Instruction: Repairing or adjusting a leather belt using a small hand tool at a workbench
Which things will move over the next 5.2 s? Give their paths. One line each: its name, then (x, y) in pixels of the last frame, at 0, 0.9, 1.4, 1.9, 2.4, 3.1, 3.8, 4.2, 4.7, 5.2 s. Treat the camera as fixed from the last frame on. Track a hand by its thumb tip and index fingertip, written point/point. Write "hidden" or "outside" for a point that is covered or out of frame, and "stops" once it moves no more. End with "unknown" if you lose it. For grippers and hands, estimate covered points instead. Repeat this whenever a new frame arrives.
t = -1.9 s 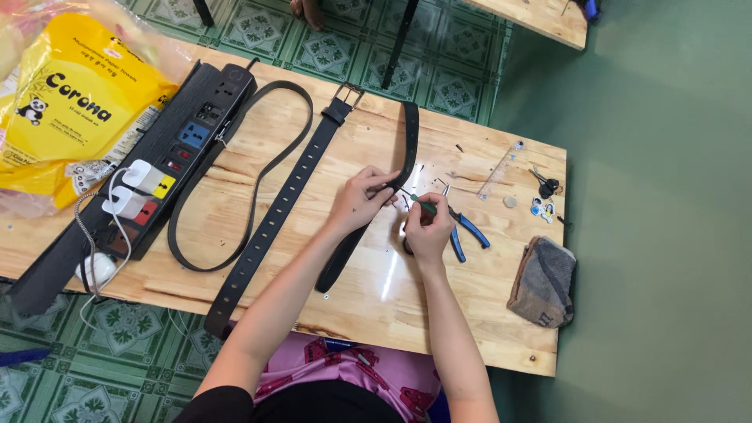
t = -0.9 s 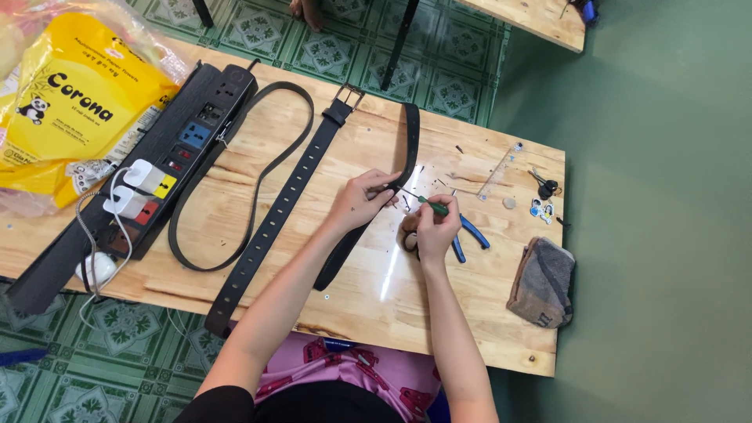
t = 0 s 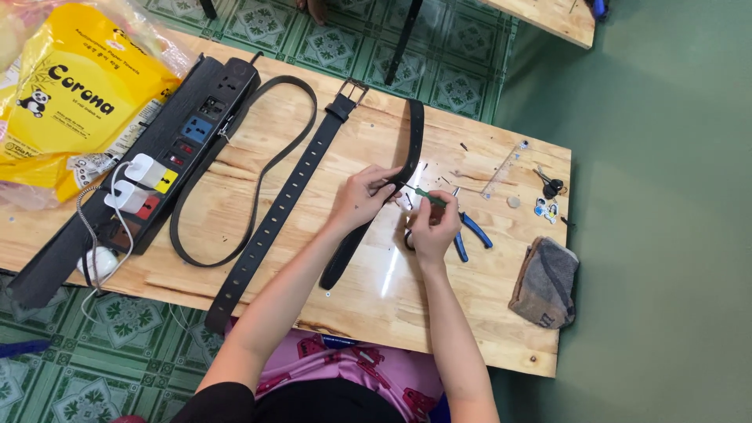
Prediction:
left hand: (393, 186)/(401, 167) (396, 186)/(402, 166) (398, 189)/(403, 166) (396, 187)/(401, 164) (398, 196)/(407, 174) (393, 186)/(389, 156) (392, 193)/(396, 167) (388, 196)/(399, 172) stops
right hand: (424, 197)/(427, 194) (430, 203)/(433, 204) (431, 202)/(432, 202) (434, 200)/(435, 199) (418, 200)/(417, 199) (425, 208)/(425, 209) (427, 202)/(424, 203) (433, 202)/(430, 202) (437, 200)/(432, 196) (435, 202)/(433, 192)

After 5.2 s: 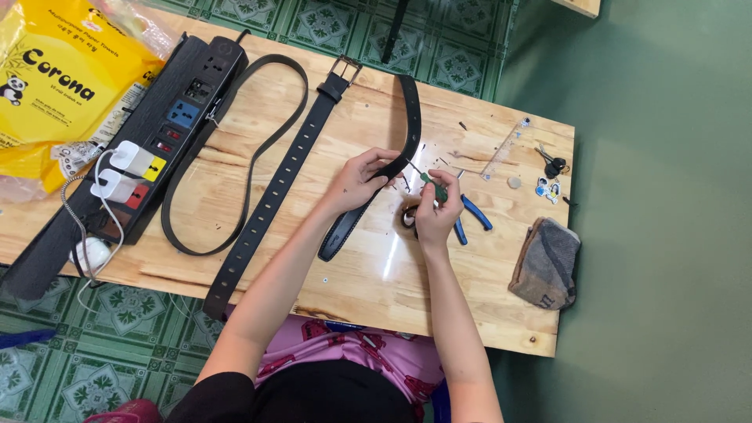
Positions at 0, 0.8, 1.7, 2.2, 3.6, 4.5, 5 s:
right hand: (432, 183)/(430, 173) (436, 181)/(437, 172) (431, 182)/(439, 172) (431, 181)/(444, 171) (439, 184)/(438, 181) (416, 180)/(412, 177) (418, 185)/(414, 179)

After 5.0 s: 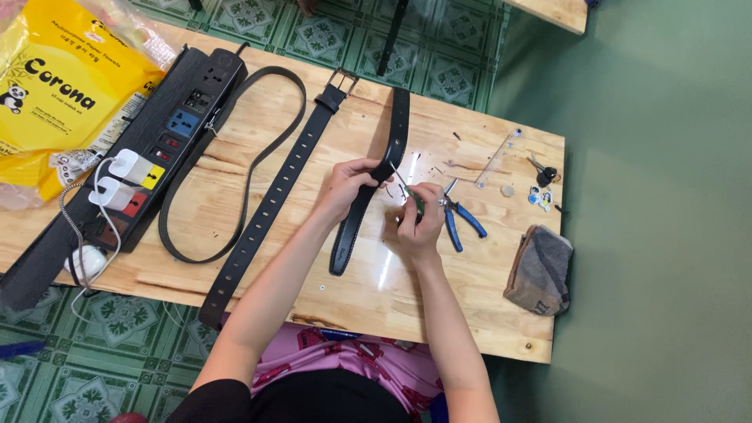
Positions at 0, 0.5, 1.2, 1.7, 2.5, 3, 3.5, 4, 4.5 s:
left hand: (377, 184)/(385, 162) (377, 186)/(386, 164) (380, 188)/(391, 162) (381, 194)/(394, 161) (383, 195)/(395, 165) (382, 194)/(393, 163) (386, 195)/(398, 165) (394, 191)/(400, 164) (392, 188)/(397, 163)

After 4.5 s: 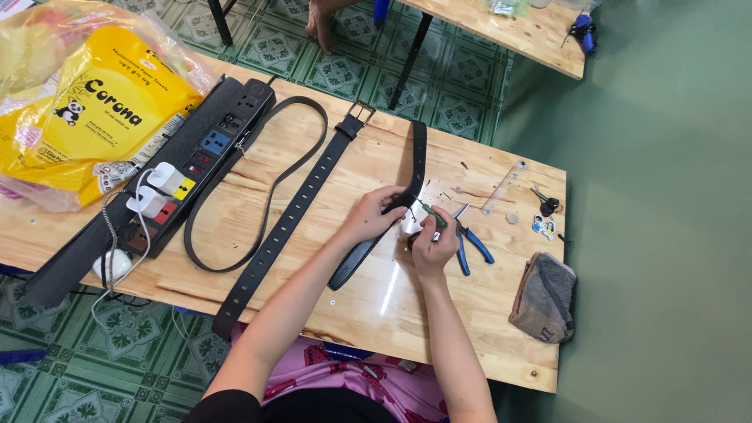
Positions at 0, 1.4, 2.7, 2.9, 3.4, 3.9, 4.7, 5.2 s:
left hand: (403, 209)/(408, 187) (401, 206)/(403, 189) (401, 208)/(400, 187) (402, 208)/(401, 188) (402, 208)/(403, 189) (401, 208)/(401, 187) (399, 196)/(399, 183) (399, 194)/(403, 184)
right hand: (434, 214)/(433, 207) (427, 218)/(422, 211) stops

